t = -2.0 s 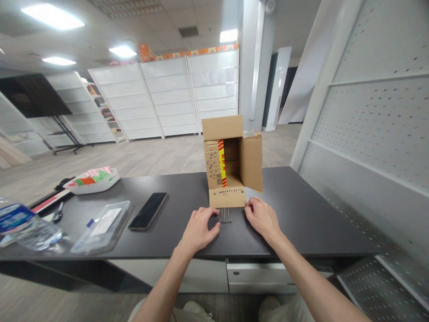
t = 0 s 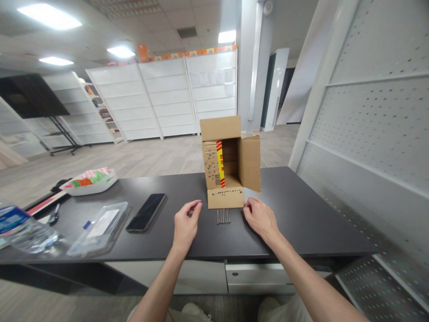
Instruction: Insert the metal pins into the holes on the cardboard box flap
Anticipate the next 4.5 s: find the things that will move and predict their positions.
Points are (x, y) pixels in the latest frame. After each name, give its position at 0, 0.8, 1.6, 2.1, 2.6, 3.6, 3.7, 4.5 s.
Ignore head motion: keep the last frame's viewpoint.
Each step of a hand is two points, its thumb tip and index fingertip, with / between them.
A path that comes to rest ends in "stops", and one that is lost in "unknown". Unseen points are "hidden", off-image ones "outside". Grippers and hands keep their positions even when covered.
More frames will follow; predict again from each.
metal pin: (197, 205) (215, 192) stops
left hand: (201, 203)/(201, 202) (214, 192)/(215, 191) (216, 194)/(218, 192) (213, 207)/(215, 205) (215, 225)/(217, 215) (215, 224)/(213, 220) (213, 221)/(212, 219) (209, 215)/(209, 217)

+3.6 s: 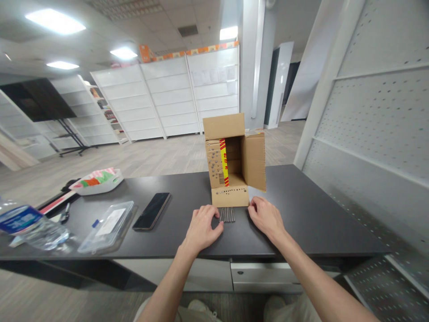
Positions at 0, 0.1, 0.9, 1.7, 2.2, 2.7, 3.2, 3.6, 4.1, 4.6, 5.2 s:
metal pin: (221, 215) (221, 214) (219, 212) (207, 204) (217, 193) (222, 190) stops
left hand: (220, 223)/(218, 219) (218, 220)/(217, 218) (213, 214)/(213, 216) (205, 205)/(206, 204) (215, 193)/(216, 191) (219, 190)/(219, 188) (222, 193)/(224, 192) (222, 194)/(225, 193) (219, 193)/(221, 193) (220, 210)/(223, 206) (222, 223)/(225, 216)

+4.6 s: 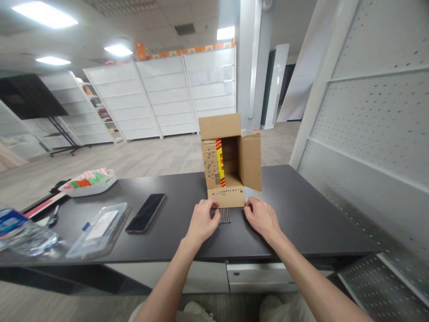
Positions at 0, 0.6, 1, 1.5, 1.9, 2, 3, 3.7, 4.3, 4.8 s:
metal pin: (221, 216) (221, 216) (221, 216) (219, 215) (216, 213) (216, 212) (207, 203) (218, 186) (219, 191) (221, 191)
left hand: (216, 211)/(219, 207) (217, 225)/(221, 217) (218, 225)/(221, 216) (217, 223)/(221, 217) (214, 216)/(212, 216) (213, 214)/(212, 216) (205, 204)/(206, 202) (216, 186)/(216, 184) (215, 190)/(215, 188) (219, 192)/(220, 192)

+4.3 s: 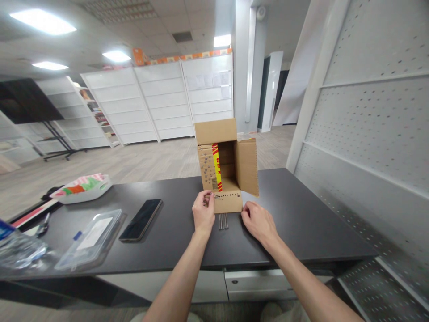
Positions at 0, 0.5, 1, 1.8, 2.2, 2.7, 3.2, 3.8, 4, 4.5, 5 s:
metal pin: (220, 222) (220, 222) (220, 222) (220, 222) (220, 222) (220, 222) (220, 222) (219, 222) (219, 223) (219, 223) (221, 211)
left hand: (212, 195)/(212, 194) (216, 197)/(217, 197) (218, 199)/(220, 198) (205, 196)/(207, 195) (192, 202)/(193, 199) (196, 202)/(196, 200) stops
right hand: (246, 211)/(245, 215) (246, 211)/(245, 215) (246, 211)/(244, 214) (246, 211)/(244, 215) (247, 211)/(245, 215) (241, 215)/(237, 216) (220, 228)/(214, 217) (221, 231)/(215, 223) (221, 230)/(215, 224) (220, 220)/(215, 220) (224, 208)/(218, 208)

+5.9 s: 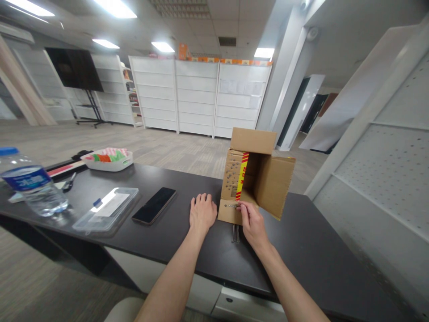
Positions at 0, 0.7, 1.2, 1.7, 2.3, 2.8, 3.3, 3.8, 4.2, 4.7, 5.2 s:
right hand: (242, 207)/(237, 205) (238, 208)/(235, 207) (241, 214)/(237, 213) (235, 237)/(231, 231) (234, 240)/(230, 232) (235, 242)/(230, 235) stops

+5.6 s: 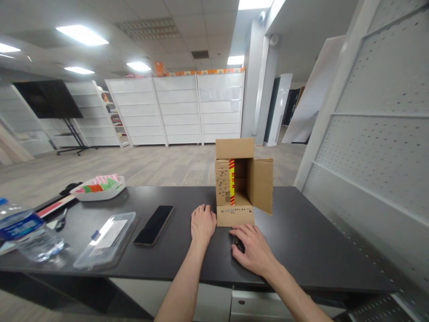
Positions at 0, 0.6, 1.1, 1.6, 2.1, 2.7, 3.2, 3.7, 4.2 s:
metal pin: hidden hidden hidden (233, 238) (238, 217) (236, 210) stops
right hand: (236, 245)/(229, 235) (236, 246)/(230, 234) (235, 245)/(230, 236) (236, 233)/(232, 233) (243, 213)/(238, 216) (243, 205)/(237, 206) (244, 207)/(238, 207) (235, 209)/(232, 208) (238, 210)/(235, 210)

